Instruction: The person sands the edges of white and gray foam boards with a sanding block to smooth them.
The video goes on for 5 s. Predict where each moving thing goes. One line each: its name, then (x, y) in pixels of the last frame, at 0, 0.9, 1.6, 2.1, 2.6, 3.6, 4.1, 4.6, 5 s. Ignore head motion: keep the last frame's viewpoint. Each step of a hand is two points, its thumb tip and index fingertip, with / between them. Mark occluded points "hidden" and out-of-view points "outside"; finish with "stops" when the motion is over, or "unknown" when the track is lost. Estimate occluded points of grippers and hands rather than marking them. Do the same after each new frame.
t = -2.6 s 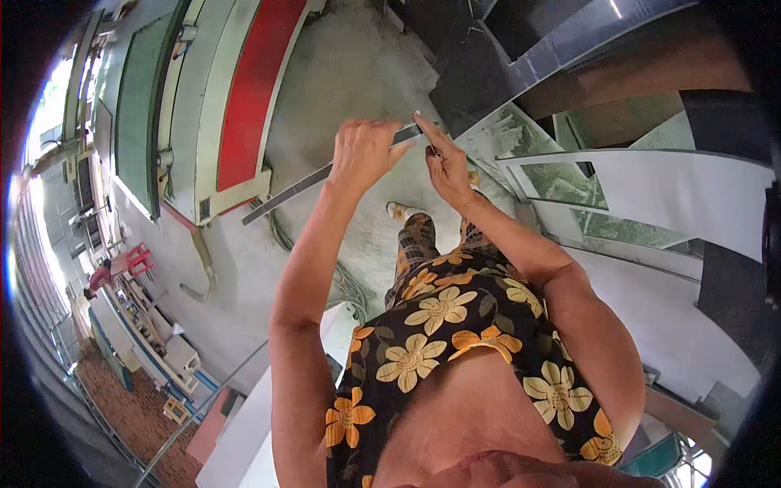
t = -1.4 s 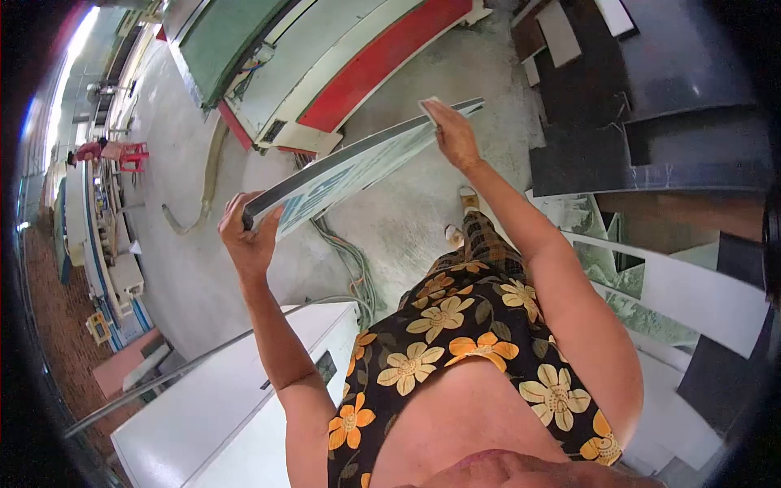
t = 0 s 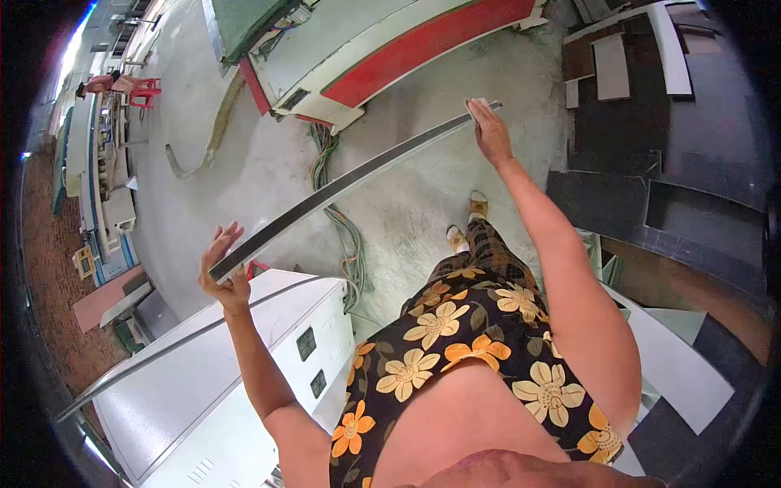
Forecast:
white Pima-printed foam board with gray edges: (351, 179) (366, 165) (429, 158) (440, 155) (413, 160) (425, 176) (404, 180) (394, 197) (389, 191)
maroon sandpaper block: (476, 106) (490, 104) (588, 122) (587, 101) (544, 77) (365, 191) (340, 203) (332, 223) (330, 223)
left hand: (239, 259)/(227, 234) (233, 246)/(217, 240) (282, 182)/(266, 181) (281, 196)/(281, 194) (267, 213)/(272, 207) (278, 224)/(256, 226) (345, 210)/(337, 193) (336, 227)/(331, 212) (333, 229)/(316, 207)
right hand: (482, 123)/(472, 101) (503, 100)/(495, 100) (603, 121)/(590, 117) (592, 99)/(590, 99) (537, 78)/(539, 70) (368, 195)/(370, 189) (343, 202)/(345, 201) (336, 223)/(337, 222) (335, 220)/(337, 221)

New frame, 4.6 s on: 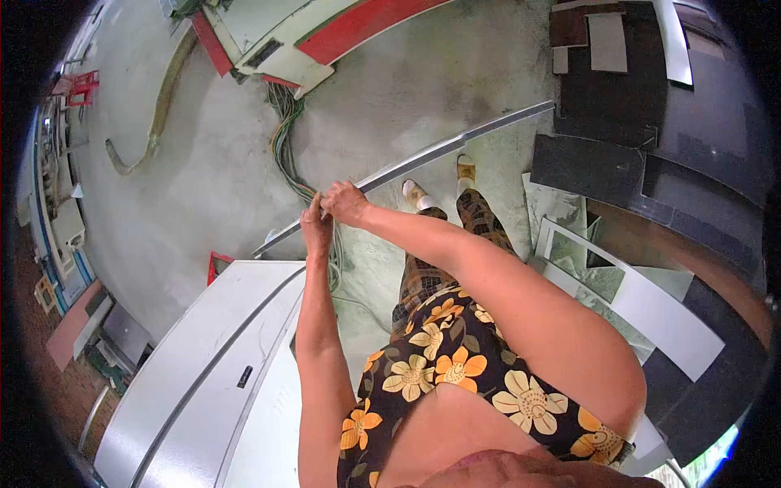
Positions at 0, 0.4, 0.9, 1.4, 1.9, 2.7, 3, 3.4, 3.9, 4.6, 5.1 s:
white Pima-printed foam board with gray edges: (400, 168) (393, 162) (386, 174) (393, 159) (384, 178) (381, 169) (380, 172) (379, 181) (426, 161) (441, 147) (447, 140)
maroon sandpaper block: (325, 207) (321, 207) (329, 210) (351, 182) (407, 141) (432, 121) (450, 86) (459, 109) (486, 115) (484, 107) (500, 105)
left hand: (328, 211)/(321, 193) (324, 213)/(301, 188) (321, 229)/(319, 219) (321, 232)/(316, 223) (321, 234)/(318, 227) (317, 228)/(315, 221) (316, 227)/(314, 222) (345, 225)/(330, 208) (390, 195)/(382, 185) (384, 197)/(377, 191) (383, 195)/(377, 188)
right hand: (330, 206)/(330, 205) (327, 203)/(330, 204) (336, 206)/(337, 207) (359, 183)/(351, 182) (415, 147)/(401, 139) (452, 116)/(438, 106) (462, 93)/(447, 80) (474, 113)/(459, 101) (494, 132)/(482, 111) (492, 117)/(483, 102) (503, 120)/(494, 102)

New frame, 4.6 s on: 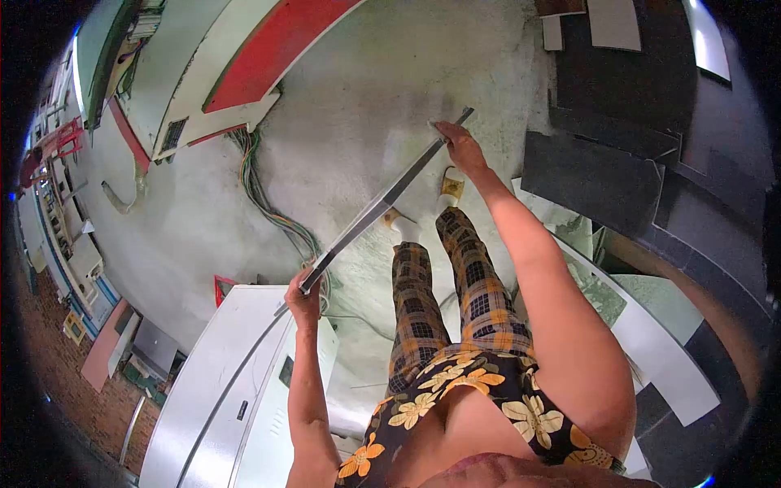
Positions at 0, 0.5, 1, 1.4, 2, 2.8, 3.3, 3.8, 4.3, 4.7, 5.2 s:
white Pima-printed foam board with gray edges: (378, 205) (376, 207) (355, 237) (374, 281) (476, 276) (561, 291) (483, 262) (501, 206) (513, 188) (563, 216) (536, 215)
maroon sandpaper block: (439, 131) (446, 145) (409, 193) (479, 248) (605, 371) (294, 304) (449, 259) (731, 123) (744, 121) (736, 107) (724, 128)
left hand: (318, 276)/(310, 271) (317, 275)/(309, 269) (324, 278)/(315, 270) (339, 309)/(328, 297) (388, 256)/(380, 241) (242, 353)/(251, 283) (225, 294)/(217, 275) (220, 283)/(214, 270) (227, 282)/(223, 268) (227, 289)/(223, 275) (236, 294)/(231, 275)
right hand: (451, 142)/(437, 124) (451, 166)/(435, 142) (408, 202)/(394, 190) (472, 259)/(459, 244) (596, 365)/(608, 369) (322, 320)/(293, 308) (477, 255)/(436, 234) (732, 149)/(742, 108) unknown

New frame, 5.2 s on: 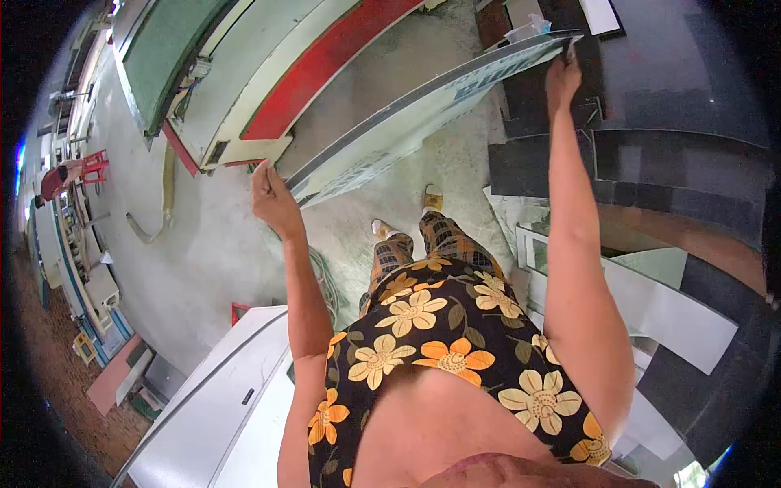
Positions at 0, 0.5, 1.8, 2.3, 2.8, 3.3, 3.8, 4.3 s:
white Pima-printed foam board with gray edges: (403, 126) (423, 112) (423, 113) (406, 121) (429, 90) (375, 140) (393, 136) (431, 147)
maroon sandpaper block: (567, 51) (511, 90) (465, 125) (430, 143) (531, 101) (364, 113) (491, 46) (550, 52)
left hand: (271, 170)/(271, 163) (353, 141)/(327, 136) (348, 146)/(322, 150) (348, 153)/(327, 150) (350, 139)/(326, 138) (347, 133)/(324, 127) (355, 148)/(332, 142) (367, 169)/(341, 160)
right hand: (559, 58)/(565, 46) (505, 98)/(506, 90) (462, 124)/(465, 124) (426, 145)/(429, 143) (516, 108)/(529, 91) (388, 118)/(369, 90) (497, 64)/(489, 40) (560, 71)/(561, 48)

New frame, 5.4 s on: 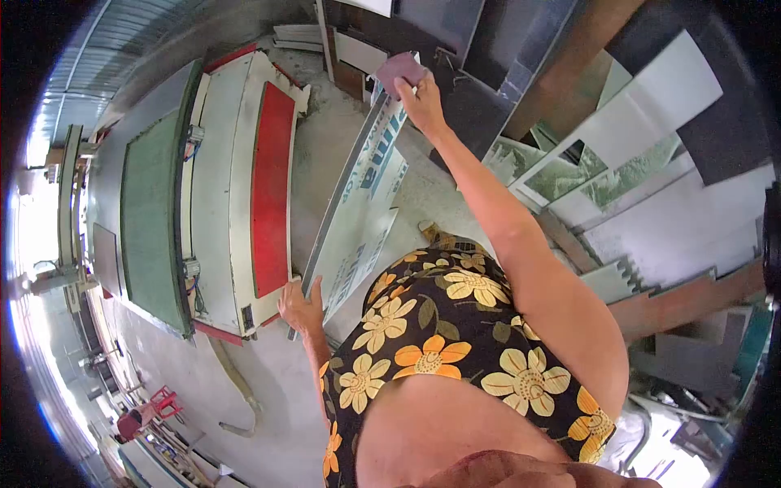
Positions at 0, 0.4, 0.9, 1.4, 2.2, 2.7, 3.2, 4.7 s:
white Pima-printed foam board with gray edges: (358, 207) (374, 215) (413, 226) (520, 262) (566, 267) (553, 233) (583, 204) (577, 163)
maroon sandpaper block: (400, 73) (481, 95) (557, 171) (687, 293) (667, 374) (661, 327) (668, 298) (613, 316)
long narrow dark gray board strip: (537, 49) (537, 49) (537, 49) (537, 49) (537, 49) (537, 49) (537, 49) (581, 65)
left hand: (318, 279)/(302, 284) (312, 308)/(299, 311) (335, 316)/(317, 314) (505, 293)/(497, 282) (636, 258)/(639, 241) (632, 203)/(634, 186) (650, 173)/(643, 156) (592, 101)/(601, 89)
right hand: (401, 82)/(403, 71) (488, 100)/(476, 103) (565, 176)/(563, 170) (688, 296)/(688, 279) (664, 379)/(664, 372) (664, 331)/(665, 318) (671, 300)/(669, 293) (618, 314)/(611, 312)

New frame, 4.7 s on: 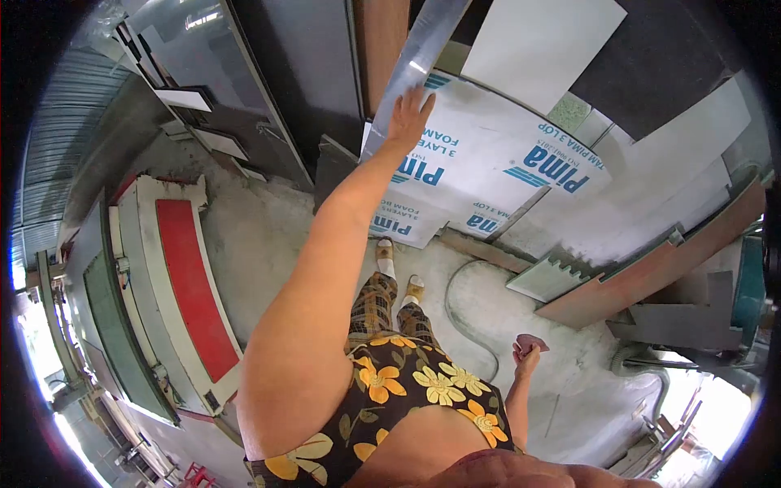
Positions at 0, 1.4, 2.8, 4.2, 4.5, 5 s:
maroon sandpaper block: (530, 345) (506, 305) (110, 370) (272, 322) (272, 314) (281, 315)
long narrow dark gray board strip: (412, 67) (208, 220) (171, 351) (253, 400) (257, 407) (259, 408)
left hand: (417, 117)/(426, 96) (212, 238)/(178, 237) (144, 404)/(157, 400) (202, 474)/(200, 462) (210, 475)/(210, 463) (213, 479)/(211, 464)
right hand: (534, 344)/(528, 340) (507, 304)/(501, 304) (119, 375)/(110, 368) (284, 322)/(269, 322) (282, 320)/(270, 318) (283, 312)/(281, 313)

